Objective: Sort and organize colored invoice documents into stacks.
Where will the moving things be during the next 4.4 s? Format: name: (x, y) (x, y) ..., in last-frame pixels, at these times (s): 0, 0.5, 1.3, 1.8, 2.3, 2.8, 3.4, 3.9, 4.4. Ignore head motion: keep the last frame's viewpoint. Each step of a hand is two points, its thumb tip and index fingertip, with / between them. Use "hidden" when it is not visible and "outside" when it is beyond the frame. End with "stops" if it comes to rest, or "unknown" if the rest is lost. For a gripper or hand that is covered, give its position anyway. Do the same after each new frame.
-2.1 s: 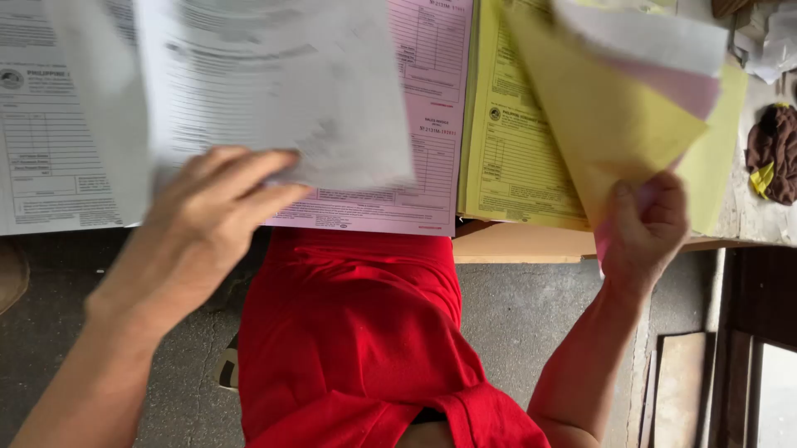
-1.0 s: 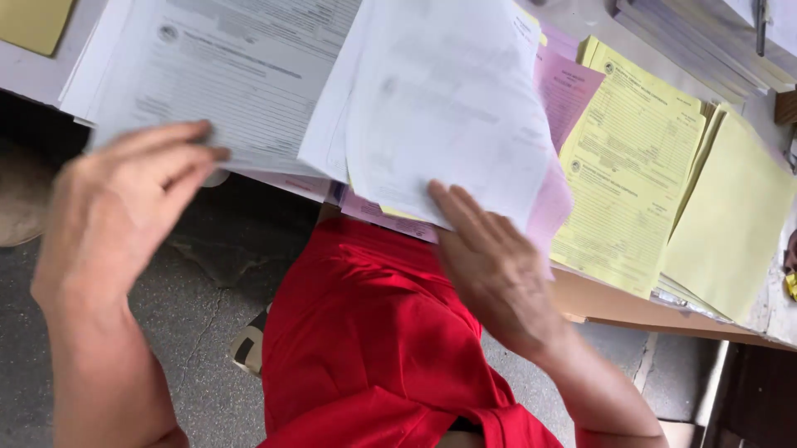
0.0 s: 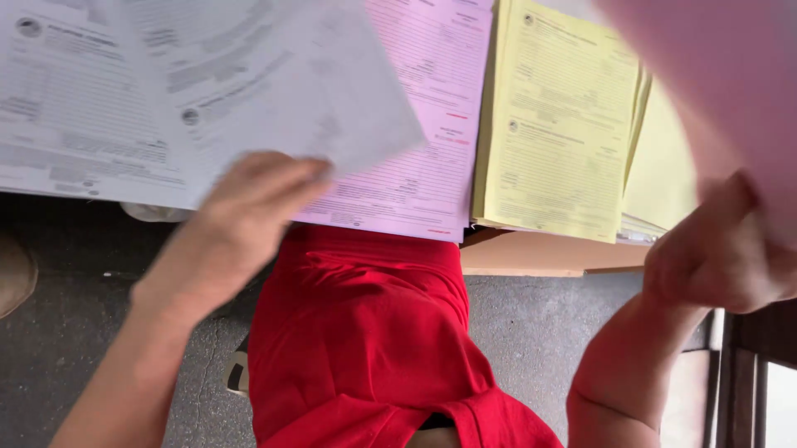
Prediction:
bundle of white, pink and yellow invoices: (722, 81) (586, 138) (655, 122) (409, 76) (759, 187) (615, 138) (609, 124) (607, 124) (605, 134)
white invoice sheet: (268, 87) (376, 102) (414, 108) hidden hidden hidden hidden hidden hidden
white invoice sheet: (68, 106) (68, 106) (68, 106) (68, 106) (154, 78) (137, 97) (124, 63) (289, 81) (350, 93)
pink invoice sheet: hidden hidden hidden hidden (392, 110) (392, 110) (392, 110) (392, 110) (451, 129)
left hand: (301, 196)/(330, 185) (354, 221)/(357, 211) (385, 222)/(405, 211) (352, 225)/(366, 222) (71, 189)/(78, 180) (81, 193)/(65, 182) (54, 138)/(46, 137) (325, 191)/(341, 171) (344, 211)/(340, 204)
right hand: (624, 165)/(658, 170) (553, 240)/(554, 232) (652, 192)/(649, 180) (423, 194)/(420, 157) (681, 237)/(673, 238) (600, 216)/(606, 217) (612, 189)/(613, 192) (604, 189)/(602, 203) (602, 190)/(602, 189)

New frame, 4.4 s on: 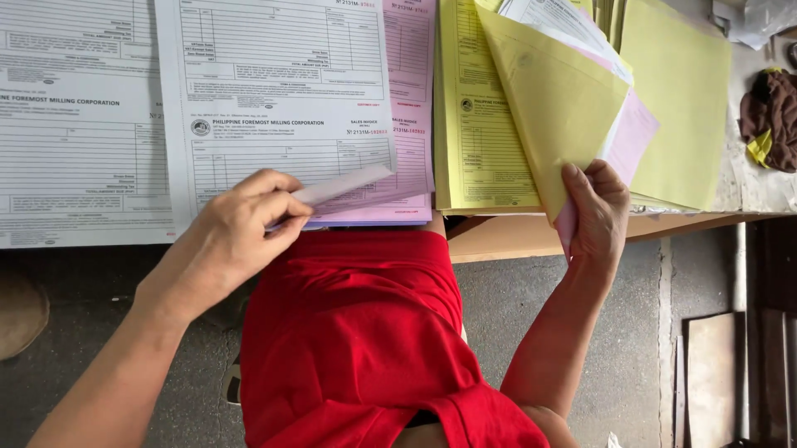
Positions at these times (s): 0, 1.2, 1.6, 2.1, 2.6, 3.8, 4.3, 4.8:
bundle of white, pink and yellow invoices: (567, 106) (517, 96) (514, 73) (521, 49) (615, 48) (498, 30) (748, 123) (681, 129)
white invoice sheet: (280, 106) (450, 160) (434, 113) (444, 77) hidden hidden hidden hidden
pink invoice sheet: (405, 124) (533, 178) (540, 155) hidden hidden hidden hidden hidden
left hand: (304, 224)/(299, 217) (485, 204)/(495, 197) (503, 163)/(485, 174) (559, 134)/(550, 130) outside (360, 28)/outside (357, 152)/(360, 130) (370, 195)/(359, 140)
right hand: (571, 164)/(572, 163) (587, 161)/(556, 152) (604, 143)/(575, 125) (568, 168)/(594, 102) (772, 86)/outside (634, 97)/(703, 52) (759, 190)/(796, 193) (563, 210)/(612, 157)

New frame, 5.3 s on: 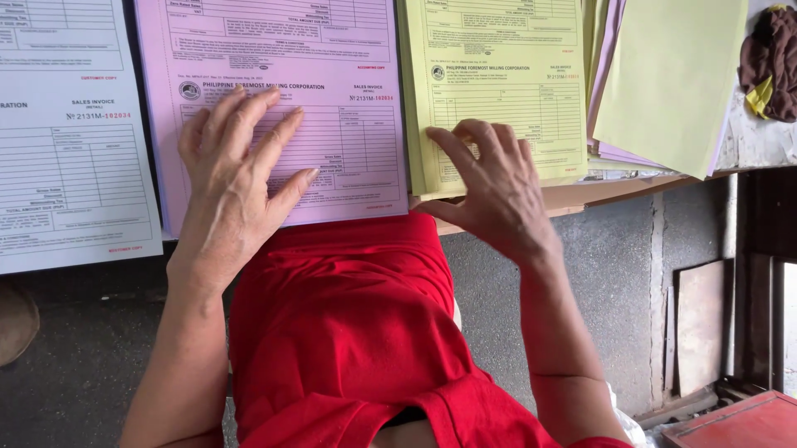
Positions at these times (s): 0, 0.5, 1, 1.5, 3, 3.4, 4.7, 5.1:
bundle of white, pink and yellow invoices: hidden hidden hidden hidden outside outside (299, 148) outside
left hand: (317, 181)/(298, 123) (315, 179)/(297, 125) (306, 172)/(292, 125) (216, 120)/(195, 53) outside outside outside (35, 306)/(21, 247)
right hand: (421, 211)/(435, 131) (428, 186)/(445, 146) (479, 155)/(481, 135) (418, 148)/(436, 150) outside outside (308, 249)/(313, 241) (508, 79)/(538, 49)

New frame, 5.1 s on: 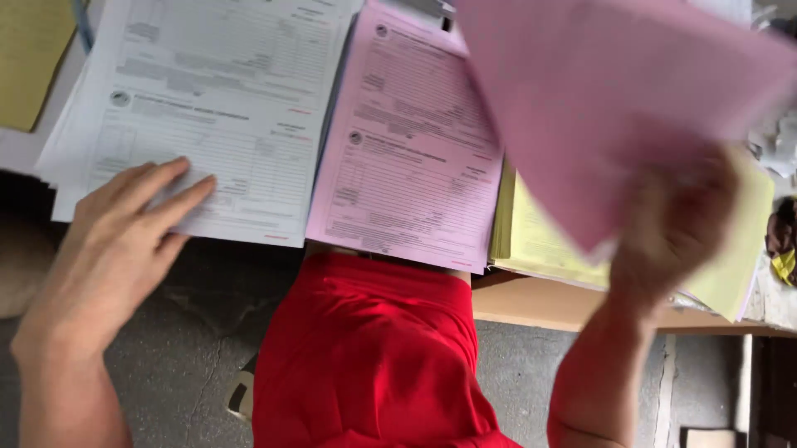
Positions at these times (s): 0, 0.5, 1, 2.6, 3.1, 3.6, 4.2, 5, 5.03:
bundle of white, pink and yellow invoices: (610, 100) (646, 178) (600, 168) (651, 160) (618, 164) (603, 161) (695, 164) (723, 142) (737, 145)
white invoice sheet: (205, 112) (199, 81) (366, 132) hidden hidden hidden hidden hidden hidden
white invoice sheet: hidden hidden (207, 113) (194, 122) (214, 90) (245, 43) (388, 121) hidden hidden
left hand: (191, 238)/(207, 188) (159, 181)/(160, 167) (349, 241)/(366, 229) (134, 224)/(142, 208) unknown
right hand: (642, 175)/(677, 161) (553, 269)/(570, 239) (573, 269)/(585, 261) (595, 268)/(607, 257) (561, 272)/(576, 245) (585, 261)/(595, 255) (643, 207)/(657, 183) (758, 254)/(779, 232) (758, 269)/(766, 250)

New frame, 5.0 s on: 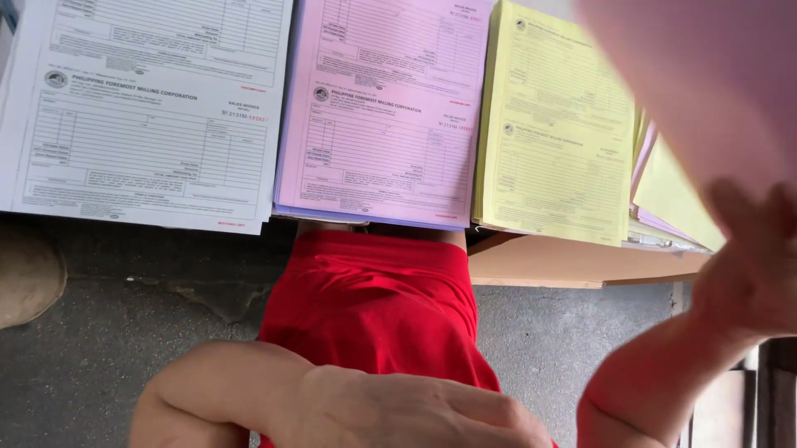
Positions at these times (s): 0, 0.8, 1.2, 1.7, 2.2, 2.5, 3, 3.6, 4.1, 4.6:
bundle of white, pink and yellow invoices: (704, 87) (615, 126) (575, 110) (585, 107) (592, 125) (587, 124) (600, 93) (549, 68) (584, 130) (558, 121)
white invoice sheet: (149, 106) (149, 106) (145, 103) (81, 78) (322, 110) (305, 101) (362, 113) hidden hidden hidden
white invoice sheet: hidden hidden hidden hidden (178, 107) (178, 107) (178, 107) (178, 107) (167, 79) (194, 50)
pink invoice sheet: (384, 106) (384, 106) (384, 106) (384, 106) (430, 138) (397, 151) (460, 101) hidden hidden hidden
left hand: outside (280, 297)/(309, 256) (97, 210)/(95, 188) (139, 160)/(140, 128) (338, 225)/(343, 211) (328, 206)/(312, 197) (357, 217)/(392, 200) (155, 221)/(142, 149) (102, 197)/(93, 189) (158, 158)/(207, 143)
right hand: (737, 216)/(743, 193) (605, 211)/(613, 210) (583, 164)/(596, 145) (580, 172)/(593, 154) (576, 177)/(586, 163) (572, 176)/(580, 161) (550, 157)/(543, 125) (640, 93)/(668, 39) (541, 243)/(555, 227) (561, 222)/(573, 217)

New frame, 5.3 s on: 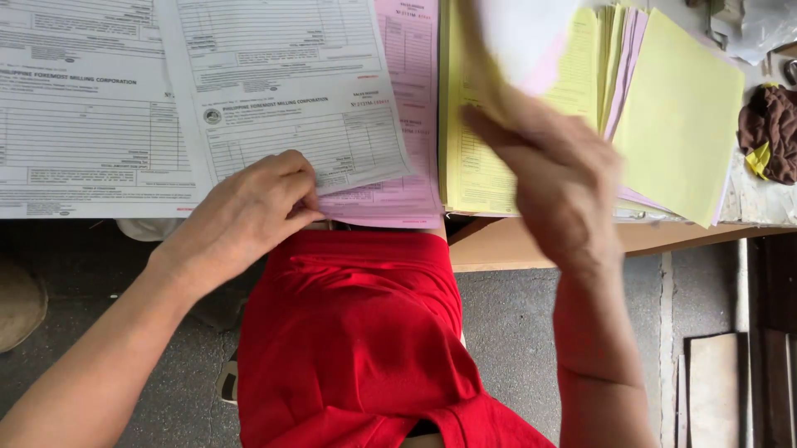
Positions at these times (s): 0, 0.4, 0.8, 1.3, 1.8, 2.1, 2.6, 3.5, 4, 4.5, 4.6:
bundle of white, pink and yellow invoices: (523, 50) (361, 72) (476, 59) (545, 93) (565, 91) (572, 98) (551, 101) (698, 111) (510, 94) (599, 128) (588, 101)
white invoice sheet: (286, 93) (210, 36) hidden hidden hidden hidden hidden hidden hidden hidden hidden
white invoice sheet: (81, 112) (81, 112) (81, 112) (81, 112) outside outside (188, 106) (479, 97) (447, 115) hidden hidden
left hand: (318, 207)/(305, 197) (298, 208)/(304, 196) (364, 230)/(378, 187) (248, 234)/(233, 143) (51, 208)/(34, 197) outside (295, 239)/(312, 202) (466, 211)/(490, 196) (498, 195)/(488, 183) (475, 91)/(508, 49) (395, 57)/outside
right hand: (496, 130)/(473, 107) (341, 203)/(342, 169) (574, 72)/(572, 51) (528, 223)/(541, 217) (592, 193)/(594, 192) (602, 176)/(599, 179) (586, 173)/(583, 178) (785, 136)/(770, 95) (599, 134)/(561, 126) (630, 102)/(630, 65) (748, 63)/(748, 44)

